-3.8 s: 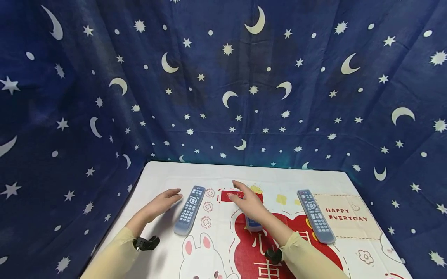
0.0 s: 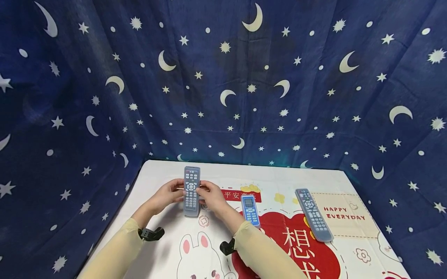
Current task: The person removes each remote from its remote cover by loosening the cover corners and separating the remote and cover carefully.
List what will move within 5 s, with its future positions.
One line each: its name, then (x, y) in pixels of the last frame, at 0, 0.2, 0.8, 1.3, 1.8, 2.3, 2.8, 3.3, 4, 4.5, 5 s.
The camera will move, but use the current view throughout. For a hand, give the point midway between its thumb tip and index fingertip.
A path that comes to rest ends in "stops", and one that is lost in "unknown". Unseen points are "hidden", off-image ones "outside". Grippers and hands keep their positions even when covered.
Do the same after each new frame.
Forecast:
black remote control: (191, 191) (192, 190) (192, 190) (191, 192) (188, 198) (183, 210) (185, 214) (192, 207) (197, 191) stops
translucent silicone remote cover: (191, 191) (192, 190) (192, 190) (191, 192) (188, 198) (183, 210) (185, 214) (192, 207) (197, 193) stops
left hand: (187, 188) (187, 188) (187, 188) (185, 191) (181, 197) (183, 207) (182, 207) (189, 199) (192, 190) (193, 191) (193, 186)
right hand: (197, 186) (197, 186) (197, 186) (195, 190) (192, 198) (191, 211) (196, 210) (199, 202) (202, 189) stops

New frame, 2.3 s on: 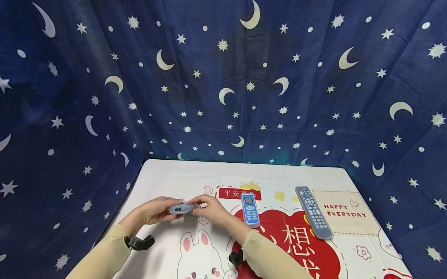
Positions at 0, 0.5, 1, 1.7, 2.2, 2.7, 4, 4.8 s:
black remote control: (183, 208) (184, 213) (191, 205) (197, 190) (197, 190) (197, 191) (196, 193) (197, 196)
translucent silicone remote cover: (183, 208) (184, 213) (191, 205) (197, 191) (197, 192) (197, 193) (196, 195) (197, 198)
left hand: (183, 206) (182, 206) (188, 198) (192, 188) stops
right hand: (190, 209) (196, 209) (199, 200) (201, 188) (203, 189) (203, 190) (200, 173) (200, 179)

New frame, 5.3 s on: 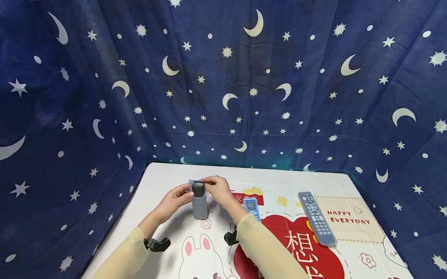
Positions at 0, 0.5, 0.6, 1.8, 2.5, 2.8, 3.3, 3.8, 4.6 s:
left hand: (195, 190) (195, 189) (195, 188) (191, 185) (190, 198) (184, 189) (205, 195) (209, 194) (204, 202)

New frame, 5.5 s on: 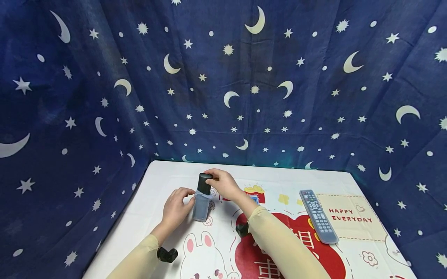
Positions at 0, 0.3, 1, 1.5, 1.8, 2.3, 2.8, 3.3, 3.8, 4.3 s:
left hand: (195, 196) (195, 197) (194, 203) (196, 200) (205, 201) (212, 200) (211, 206) (208, 208) (191, 205) (194, 202)

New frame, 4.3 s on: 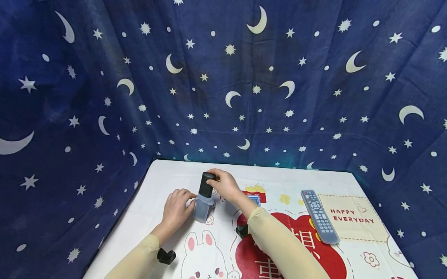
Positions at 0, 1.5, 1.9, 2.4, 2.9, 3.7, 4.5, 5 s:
black remote control: (204, 197) (209, 189) (210, 192) stops
translucent silicone remote cover: (203, 208) (207, 203) (207, 207) (210, 207) (210, 207) (210, 210) (209, 213) (210, 214)
left hand: (195, 201) (200, 204) (203, 200) (208, 199) (210, 201) (209, 205) (211, 212) (212, 208)
right hand: (207, 177) (215, 167) (215, 169) (216, 171) (217, 173) (217, 173) (214, 173) (214, 175)

